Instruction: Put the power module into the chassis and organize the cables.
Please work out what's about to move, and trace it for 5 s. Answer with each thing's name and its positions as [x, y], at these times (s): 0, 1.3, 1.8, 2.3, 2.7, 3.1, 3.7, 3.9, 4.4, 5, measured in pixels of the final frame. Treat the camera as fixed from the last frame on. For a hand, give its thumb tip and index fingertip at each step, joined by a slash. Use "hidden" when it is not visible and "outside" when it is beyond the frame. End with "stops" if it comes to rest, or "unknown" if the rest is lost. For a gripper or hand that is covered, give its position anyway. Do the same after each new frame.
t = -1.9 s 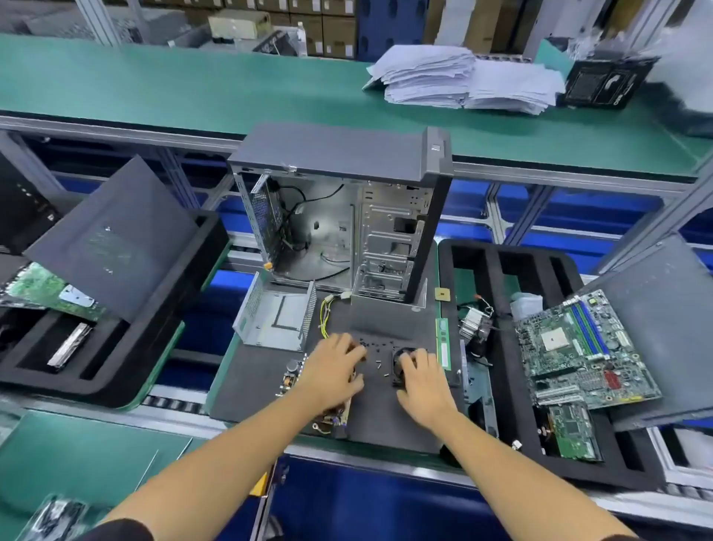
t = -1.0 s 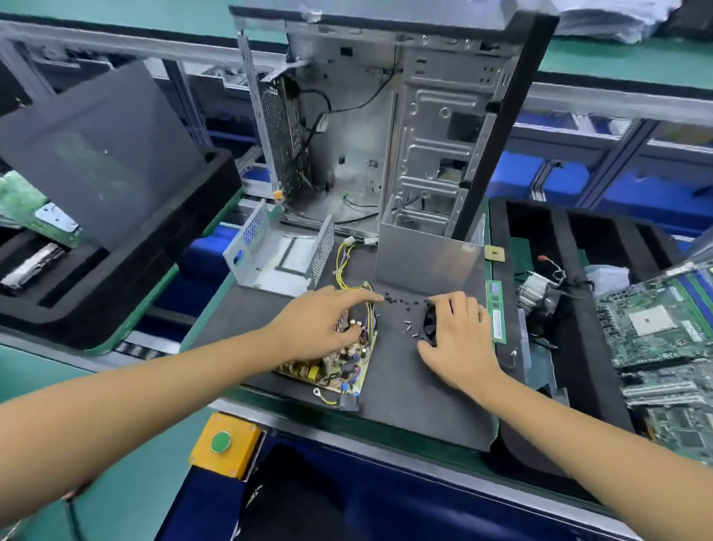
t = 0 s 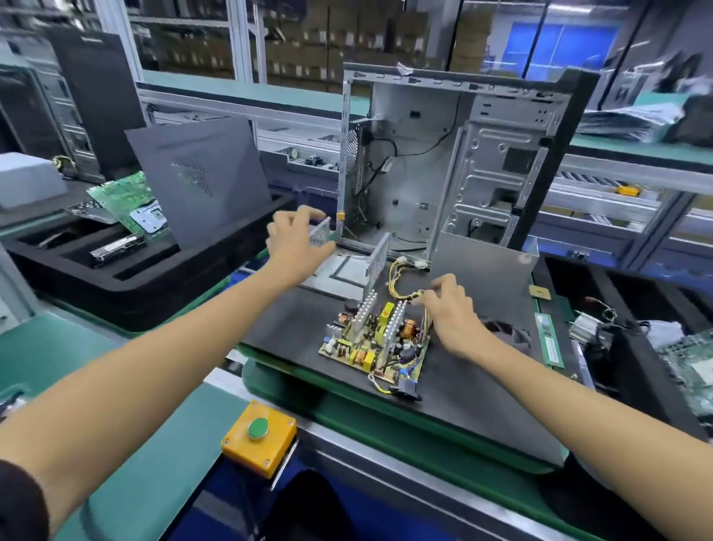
power supply circuit board with wires: [379, 339] [371, 347] [371, 349] [368, 346] [367, 347] [367, 344] [371, 327] [373, 310] [360, 253] [353, 261]
perforated metal power supply housing: [348, 265] [343, 274] [342, 272] [338, 268] [337, 270] [336, 269] [333, 268] [329, 272] [327, 300] [343, 306]
left hand: [329, 245]/[320, 221] [298, 271]/[307, 239] [294, 267]/[304, 238] [291, 264]/[295, 238] [292, 258]/[302, 238] [285, 257]/[295, 238] [284, 258]/[293, 242] [285, 260]/[293, 244] [281, 288]/[277, 275] [298, 332]/[309, 288]
right hand: [417, 297]/[425, 295] [349, 338]/[378, 292] [341, 324]/[366, 300] [341, 330]/[360, 298] [345, 327]/[366, 287] [344, 325]/[372, 291] [353, 306]/[378, 267] [356, 286]/[383, 251] [344, 227]/[378, 193] [333, 243]/[362, 211]

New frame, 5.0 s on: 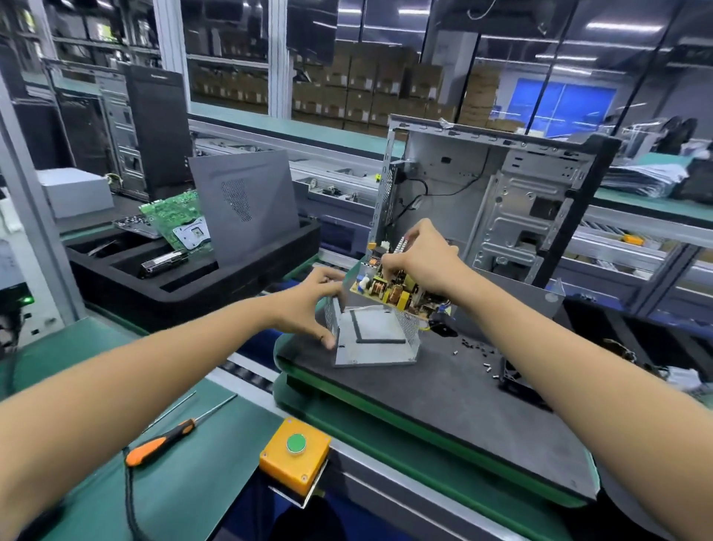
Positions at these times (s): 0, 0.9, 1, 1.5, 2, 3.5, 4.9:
power supply circuit board with wires: [401, 288] [396, 313] [398, 321] [389, 328] [394, 323] [395, 326] [397, 330]
perforated metal power supply housing: [375, 330] [382, 347] [384, 349] [382, 347] [383, 340] [381, 331] [379, 336]
left hand: [339, 351]/[348, 311] [374, 308]/[371, 273] [377, 318]/[381, 273] [370, 329]/[377, 298] [362, 326]/[374, 296] [391, 321]/[417, 281] [393, 339]/[408, 311]
right hand: [381, 270]/[405, 243] [370, 288]/[398, 263] [368, 294]/[398, 268] [377, 295]/[397, 285] [446, 289]/[440, 268] [459, 315]/[443, 290] [438, 325]/[430, 301]

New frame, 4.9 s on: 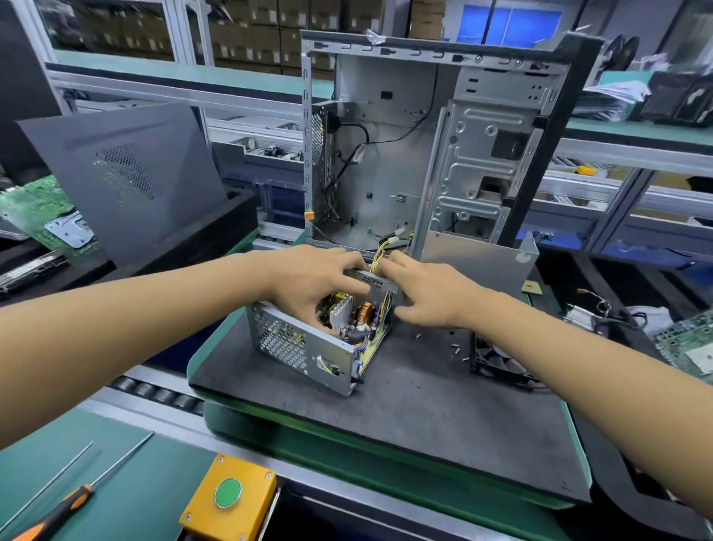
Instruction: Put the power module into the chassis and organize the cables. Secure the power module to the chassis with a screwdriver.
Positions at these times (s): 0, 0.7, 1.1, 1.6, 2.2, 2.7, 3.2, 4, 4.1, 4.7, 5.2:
orange and black screwdriver: [74, 501] [74, 501] [74, 501] [74, 501] [74, 501] [74, 501] [74, 501] [74, 501] [74, 501] [57, 511] [151, 411]
left hand: [341, 337]/[357, 296] [321, 344]/[363, 274] [323, 338]/[363, 281] [307, 337]/[363, 289] [308, 336]/[363, 287] [313, 335]/[367, 285] [318, 342]/[374, 270] [313, 314]/[341, 271] [308, 301]/[328, 266] [133, 495]/[122, 465] [175, 376]/[196, 317]
right hand: [395, 307]/[382, 279] [366, 261]/[375, 272] [372, 269]/[369, 272] [377, 273]/[368, 277] [377, 276]/[370, 282] [380, 283]/[374, 280] [396, 252]/[391, 231] [419, 302]/[408, 297] [405, 308]/[397, 300] [265, 385]/[263, 366] [257, 393]/[187, 362]

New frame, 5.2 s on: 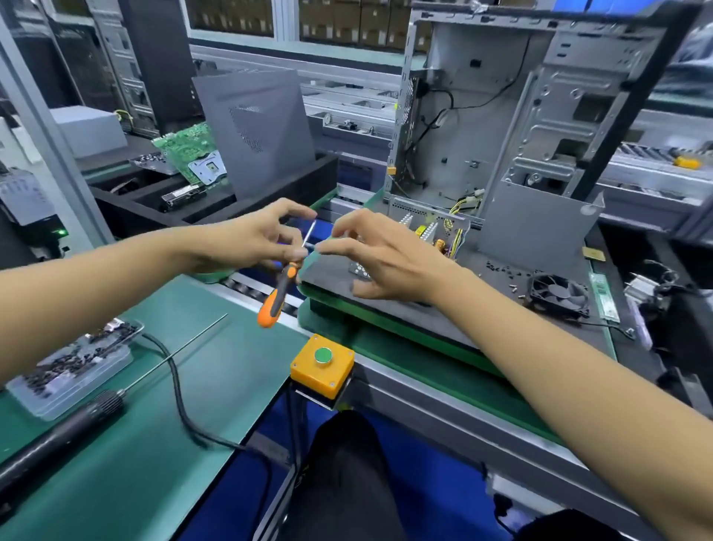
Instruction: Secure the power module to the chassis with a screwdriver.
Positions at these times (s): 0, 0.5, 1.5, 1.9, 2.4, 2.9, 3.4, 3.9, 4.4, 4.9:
power supply circuit board with wires: [427, 236] [427, 236] [427, 236] [427, 236] [427, 236] [427, 236] [410, 242] stops
perforated metal power supply housing: [418, 236] [418, 236] [418, 236] [418, 236] [418, 236] [418, 236] [401, 257] [400, 261] [401, 263] [404, 255]
orange and black screwdriver: [285, 279] [546, 147] [526, 184] [534, 162] [501, 150] [446, 155] [386, 203] [379, 213] [379, 208] [405, 172]
left hand: [305, 254]/[317, 221] [490, 192]/[466, 205] [480, 259]/[488, 258] [476, 229]/[474, 220] [463, 210]/[466, 201] [388, 210]/[375, 207] [363, 255]/[359, 247] [362, 255]/[362, 249] [362, 255]/[361, 249] [374, 242]/[378, 232]
right hand: [357, 277]/[320, 239] [521, 140]/[532, 145] [510, 174]/[528, 167] [523, 148]/[543, 153] [487, 135]/[504, 140] [430, 145]/[446, 136] [376, 202]/[382, 190] [367, 213]/[373, 203] [366, 207]/[372, 196] [393, 168]/[394, 157]

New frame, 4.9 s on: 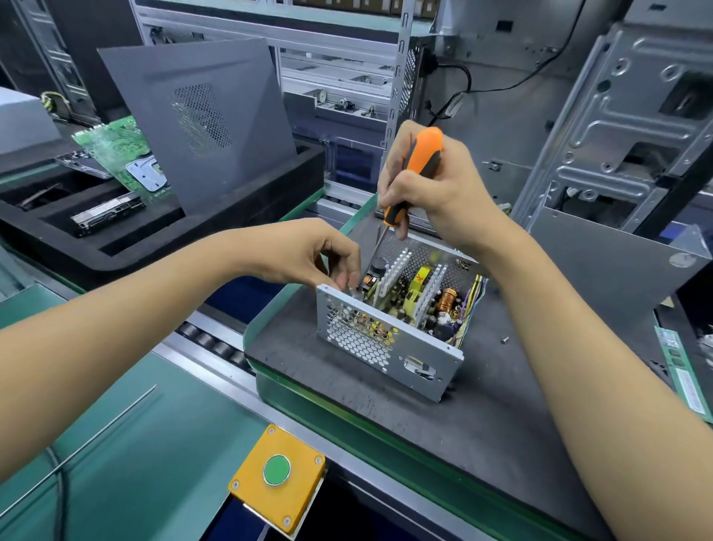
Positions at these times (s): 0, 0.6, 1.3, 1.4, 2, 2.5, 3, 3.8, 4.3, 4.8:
power supply circuit board with wires: [410, 297] [410, 297] [410, 297] [410, 297] [410, 297] [410, 297] [411, 297] [421, 314] [416, 309] [383, 328]
perforated metal power supply housing: [398, 321] [398, 321] [398, 321] [398, 321] [398, 321] [398, 321] [397, 318] [426, 334] [424, 334] [396, 340]
orange and black screwdriver: [400, 203] [406, 199] [426, 180] [428, 179] [433, 175] [426, 183] [439, 188] [450, 195] [484, 180] [488, 164]
small black screw: hidden hidden hidden hidden [381, 255] [386, 270] hidden hidden hidden [440, 259]
left hand: [354, 299]/[360, 285] [370, 294]/[368, 282] [377, 265]/[382, 266] [378, 262]/[385, 268] [380, 259]/[381, 266] [388, 280]/[380, 268] [350, 303]/[352, 303] [385, 342]/[398, 326] [394, 293]/[415, 270] [369, 324]/[351, 288]
right hand: [381, 195]/[383, 178] [388, 190]/[392, 173] [404, 166]/[423, 152] [406, 163]/[427, 147] [410, 164]/[433, 150] [402, 175]/[423, 162] [414, 184]/[433, 166] [427, 192]/[444, 172] [461, 169]/[477, 146] [464, 154]/[483, 128]

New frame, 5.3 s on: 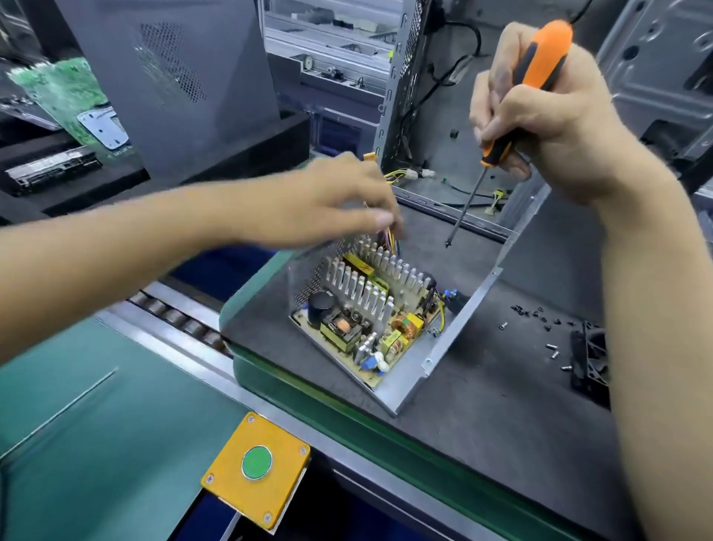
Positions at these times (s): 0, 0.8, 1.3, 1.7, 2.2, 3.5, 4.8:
orange and black screwdriver: [504, 136] [489, 159] [515, 144] [520, 136] [521, 134] [525, 140] [508, 150]
small black screw: [448, 244] [448, 259] [462, 252] [466, 238] [466, 236] [470, 241] [461, 255]
left hand: [392, 221]/[402, 232] [440, 297]/[459, 286] [454, 252]/[468, 250] [461, 251]/[473, 234] [459, 246]/[454, 240] [435, 266]/[458, 255] [444, 306]/[460, 297]
right hand: [480, 126]/[505, 92] [469, 157]/[481, 120] [494, 137]/[512, 100] [501, 127]/[519, 90] [503, 124]/[522, 87] [507, 129]/[527, 91] [491, 145]/[504, 105]

